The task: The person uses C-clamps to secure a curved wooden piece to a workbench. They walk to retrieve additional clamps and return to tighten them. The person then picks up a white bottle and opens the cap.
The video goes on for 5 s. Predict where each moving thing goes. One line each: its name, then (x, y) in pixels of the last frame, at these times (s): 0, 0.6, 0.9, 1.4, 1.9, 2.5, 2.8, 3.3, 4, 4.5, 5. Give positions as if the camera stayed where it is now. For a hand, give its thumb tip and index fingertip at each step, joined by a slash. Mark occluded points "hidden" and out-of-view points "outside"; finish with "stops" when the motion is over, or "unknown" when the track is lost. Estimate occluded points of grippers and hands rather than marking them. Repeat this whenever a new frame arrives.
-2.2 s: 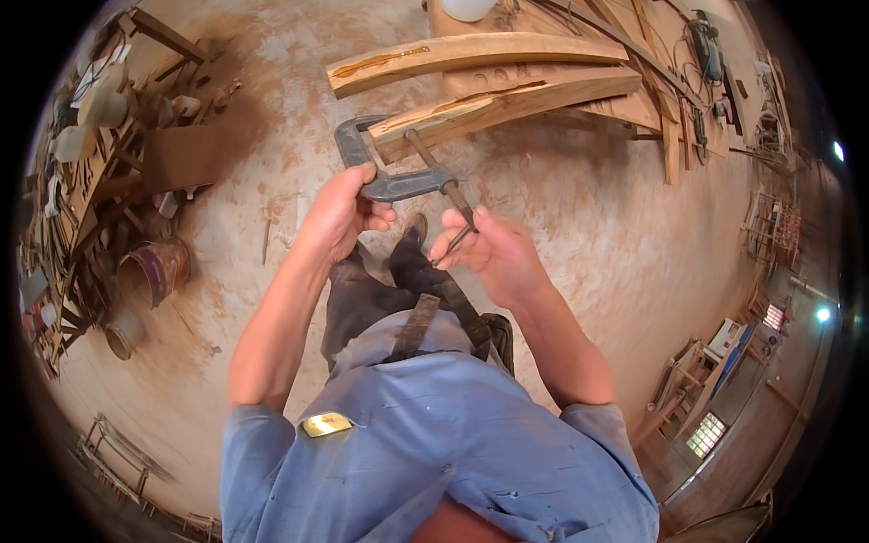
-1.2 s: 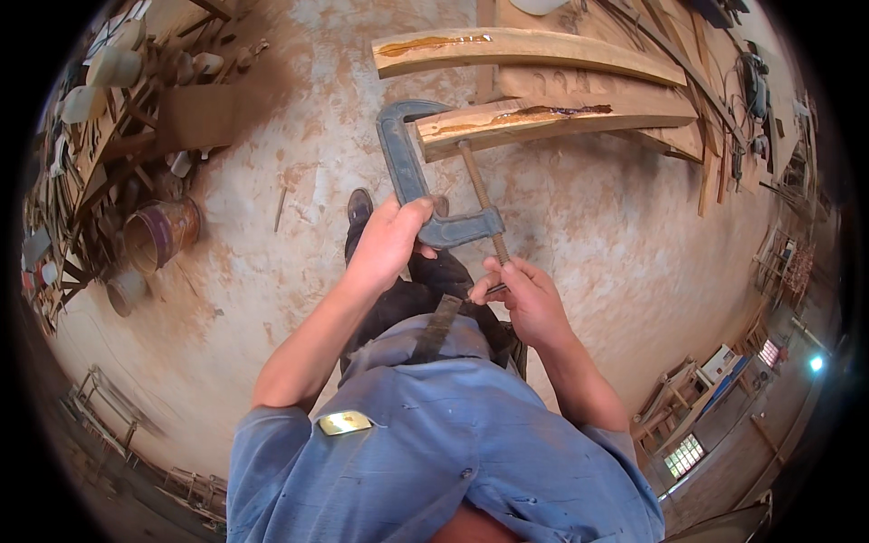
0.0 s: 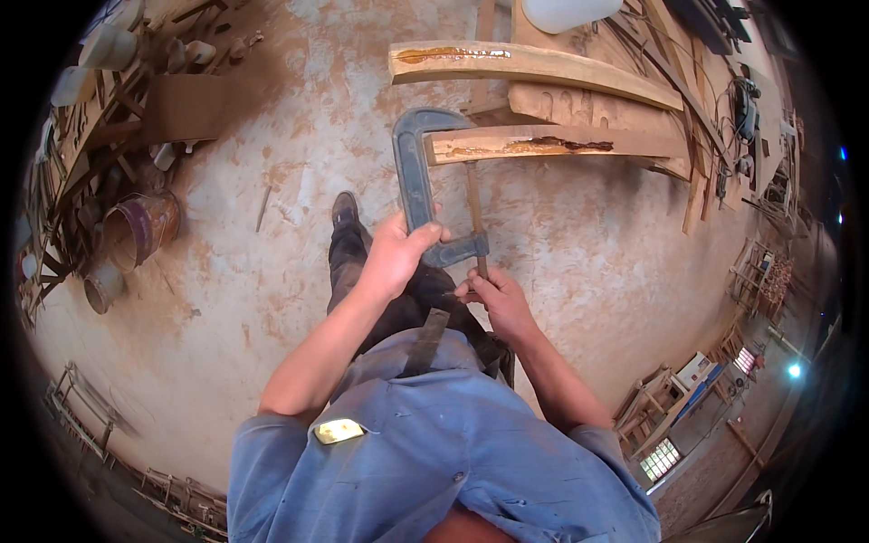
blue-gray C-clamp: (418, 183) (529, 205) (655, 287) (673, 372) (703, 401) (712, 399) (643, 270) (414, 142) (404, 128) (401, 133) (399, 119)
curved wooden piece with dark crack: (563, 141) (625, 160) (668, 197) (685, 263) (711, 279) (717, 280) (682, 200) (591, 128) (585, 118) (575, 110) (580, 102)
left hand: (435, 224)/(436, 213) (525, 308)/(527, 279) (602, 403)/(610, 341) (594, 443)/(624, 383) (618, 460)/(648, 407) (628, 463)/(664, 407) (624, 396)/(628, 329) (428, 200)/(438, 167) (420, 166)/(419, 149) (404, 163)/(406, 151) (391, 152)/(402, 145)
right hand: (475, 275)/(464, 279) (525, 315)/(511, 304) (574, 355)/(577, 302) (586, 388)/(586, 349) (599, 402)/(593, 379) (609, 391)/(597, 382) (596, 337)/(574, 338) (479, 241)/(462, 254) (456, 222)/(444, 238) (447, 223)/(438, 235) (453, 213)/(440, 225)

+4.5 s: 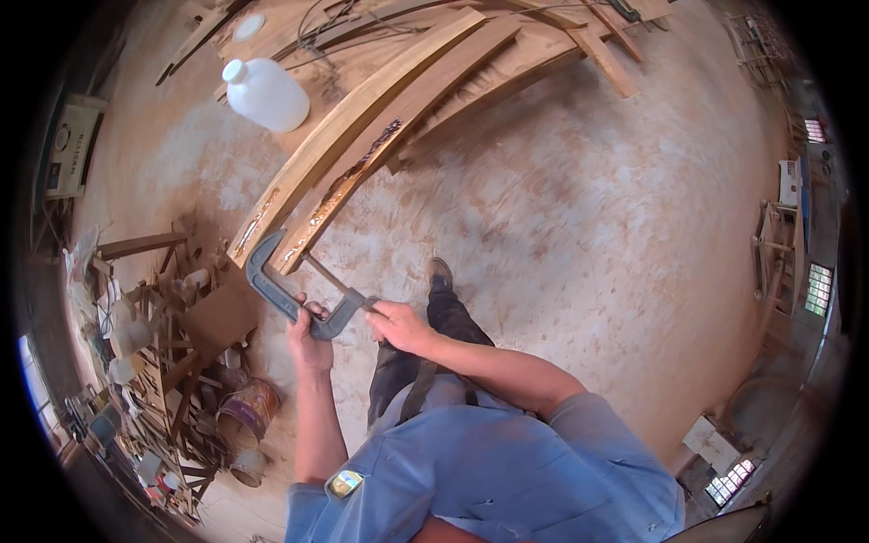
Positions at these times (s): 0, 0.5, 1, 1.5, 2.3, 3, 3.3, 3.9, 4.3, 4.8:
blue-gray C-clamp: (285, 293) (277, 288) (284, 286) (286, 286) (279, 315) (276, 303) (278, 305) (282, 292) (282, 292) (263, 271)
black C-clamp: (625, 10) (625, 10) (625, 10) (625, 10) (625, 10) outside outside (435, 183) (343, 222) (323, 227)
curved wooden piece with dark crack: (387, 136) (381, 126) (390, 131) (404, 120) (393, 148) (391, 138) (390, 138) (396, 140) (393, 140) (385, 132)
left hand: (300, 309)/(302, 296) (292, 307)/(299, 293) (303, 304)/(311, 294) (297, 300)/(307, 290) (290, 326)/(296, 330) (287, 320)/(295, 325) (292, 320)/(299, 325) (305, 303)/(314, 306) (305, 308)/(315, 309) (348, 256)/(353, 253)
right hand: (367, 316)/(374, 325) (363, 307)/(369, 318) (370, 302)/(372, 301) (540, 168)/(534, 176) (635, 30)/(633, 13) (636, 29)/(641, 27) (653, 25)/(661, 36) (468, 236)/(473, 227) (392, 242)/(408, 231) (384, 247)/(398, 236)

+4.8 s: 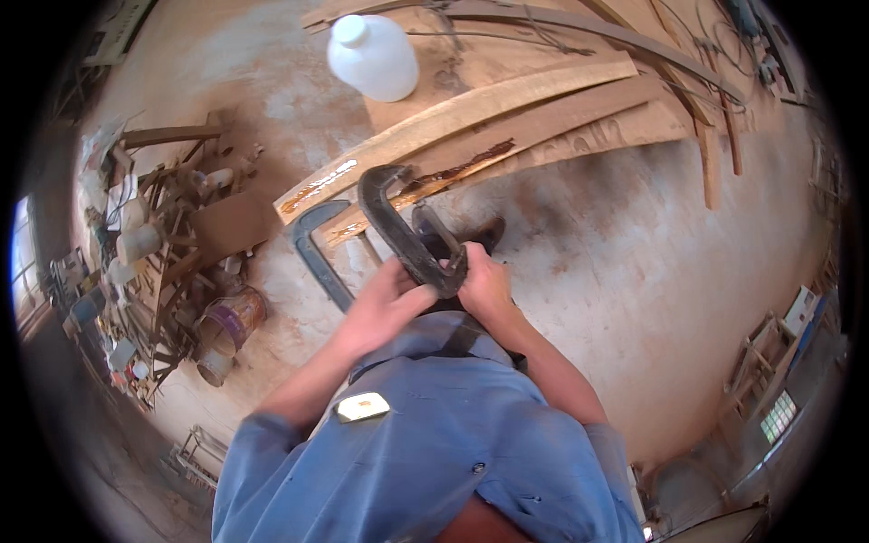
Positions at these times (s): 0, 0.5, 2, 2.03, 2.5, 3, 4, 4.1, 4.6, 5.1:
left hand: (419, 280)/(421, 270) (436, 267)/(439, 261) (421, 255)/(425, 246) (421, 255)/(424, 245) (423, 254)/(426, 244) (424, 250)/(426, 240) stops
right hand: (447, 262)/(462, 253) (479, 285)/(477, 290) (478, 280)/(490, 278) (479, 279)/(490, 278) (478, 278)/(487, 283) (468, 286)/(480, 273) (466, 289)/(481, 277) (468, 288)/(484, 275) (476, 295)/(487, 271) (488, 287)/(500, 264)

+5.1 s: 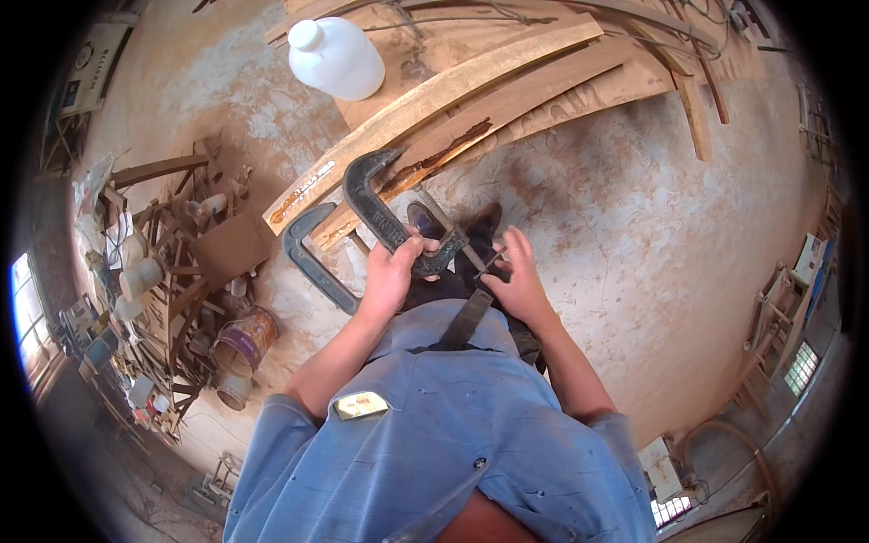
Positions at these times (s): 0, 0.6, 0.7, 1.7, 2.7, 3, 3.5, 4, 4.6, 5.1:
left hand: (415, 238)/(419, 234) (415, 234)/(419, 232) (414, 235)/(418, 231) (412, 237)/(414, 230) (402, 222)/(414, 230) (402, 222)/(415, 231) (402, 216)/(414, 226) (406, 219)/(421, 230) (408, 217)/(420, 226) (394, 227)/(404, 230)
right hand: (486, 269)/(495, 245) (480, 271)/(477, 271) (482, 270)/(477, 270) (482, 244)/(470, 257) (470, 250)/(456, 270) (479, 243)/(462, 273) (479, 247)/(453, 253) (500, 248)/(508, 232) (454, 290)/(476, 281) (461, 298)/(475, 290)

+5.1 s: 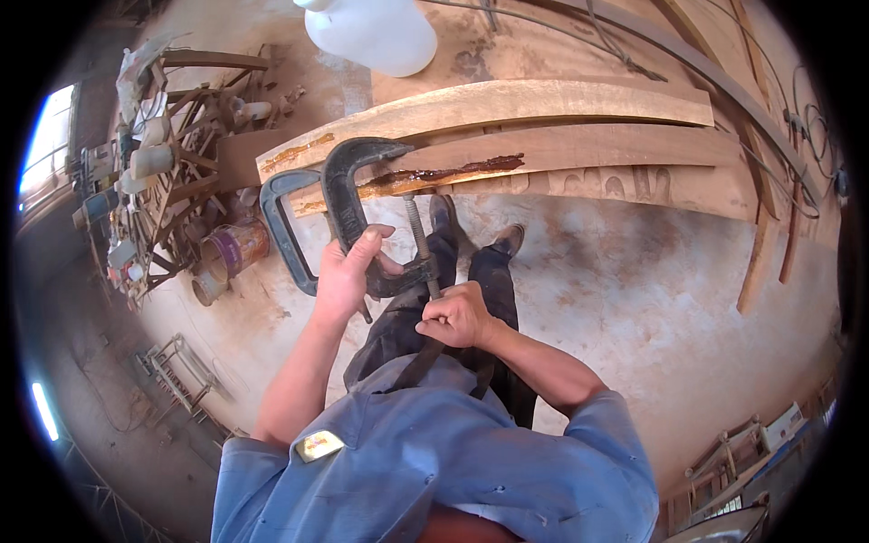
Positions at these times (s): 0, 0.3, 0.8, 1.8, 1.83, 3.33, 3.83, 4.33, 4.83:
blue-gray C-clamp: (287, 236) (287, 236) (287, 236) (298, 229) (297, 225) (245, 258) (275, 242) stops
black C-clamp: (353, 214) (344, 211) (351, 206) (414, 190) (413, 188) (299, 212) (334, 188) (354, 166) (344, 173)
curved wooden piece with dark crack: (505, 153) (505, 153) (505, 153) (488, 150) (487, 146) (445, 256) (470, 238) (484, 227) (471, 235)
left hand: (372, 230)/(387, 234) (362, 226)/(380, 229) (366, 213)/(386, 217) (308, 270)/(318, 254) (310, 269)/(319, 254) (240, 279)/(240, 254) (267, 246)/(268, 231) stops
right hand: (415, 327)/(435, 325) (416, 325)/(435, 322) (427, 309)/(434, 316) (455, 277)/(457, 257) (455, 277)/(457, 256) (291, 120)/(339, 145) (305, 76)/(310, 92) (331, 50)/(345, 69) (327, 50)/(338, 64)

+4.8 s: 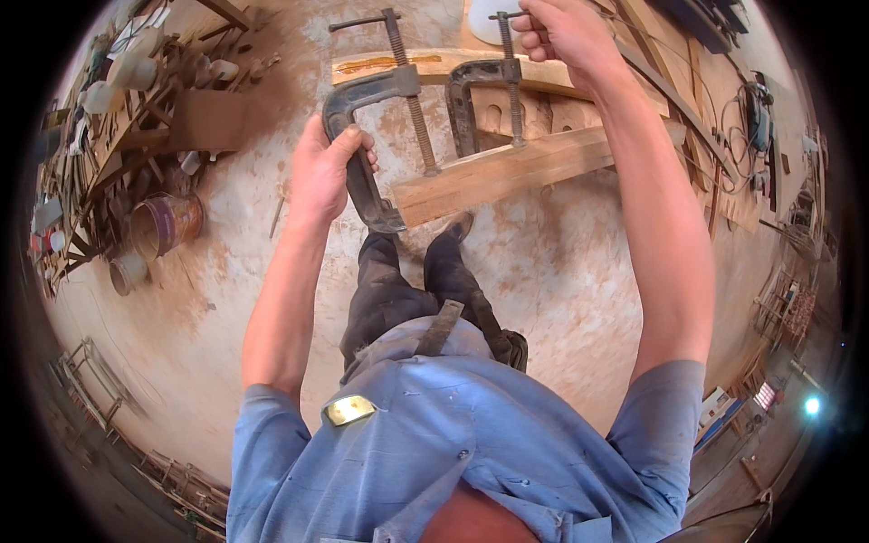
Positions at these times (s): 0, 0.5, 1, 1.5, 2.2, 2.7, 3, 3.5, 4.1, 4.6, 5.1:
blue-gray C-clamp: (353, 136) (387, 111) (419, 128) (385, 131) (372, 151) (375, 173) (376, 184) (375, 182) (379, 186) (371, 131) (367, 104)
black C-clamp: (470, 86) (544, 72) (572, 84) (513, 90) (472, 104) (475, 123) (475, 127) (471, 131) (476, 138) (481, 93) (474, 82)
curved wooden piece with dark crack: (536, 163) (538, 174) (543, 184) (558, 178) (555, 164) (560, 177) (559, 180) (561, 183) (562, 185) (553, 164) (539, 136)
curved light wooden piece with amber glue streak: (500, 69) (500, 69) (500, 69) (500, 69) (500, 69) (500, 69) (500, 69) (510, 74) (492, 61) outside (544, 1)
left hand: (357, 127)/(355, 120) (387, 137)/(376, 112) (406, 157)/(394, 113) (387, 150)/(375, 125) (368, 147)/(365, 141) (373, 178)/(367, 169) (377, 191)/(370, 180) (373, 194)/(365, 177) (382, 200)/(374, 187) (369, 138)/(365, 131) (363, 90)/(364, 93)
right hand: (528, 3)/(514, 13) (653, 34)/(629, 26) (704, 94)/(682, 72) (642, 62)/(624, 50) (656, 157)/(643, 150) (616, 125)/(619, 113) (583, 96)/(587, 86) (539, 93)/(539, 61) (532, 74)/(540, 50) (634, 35)/outside (714, 145)/(736, 115)

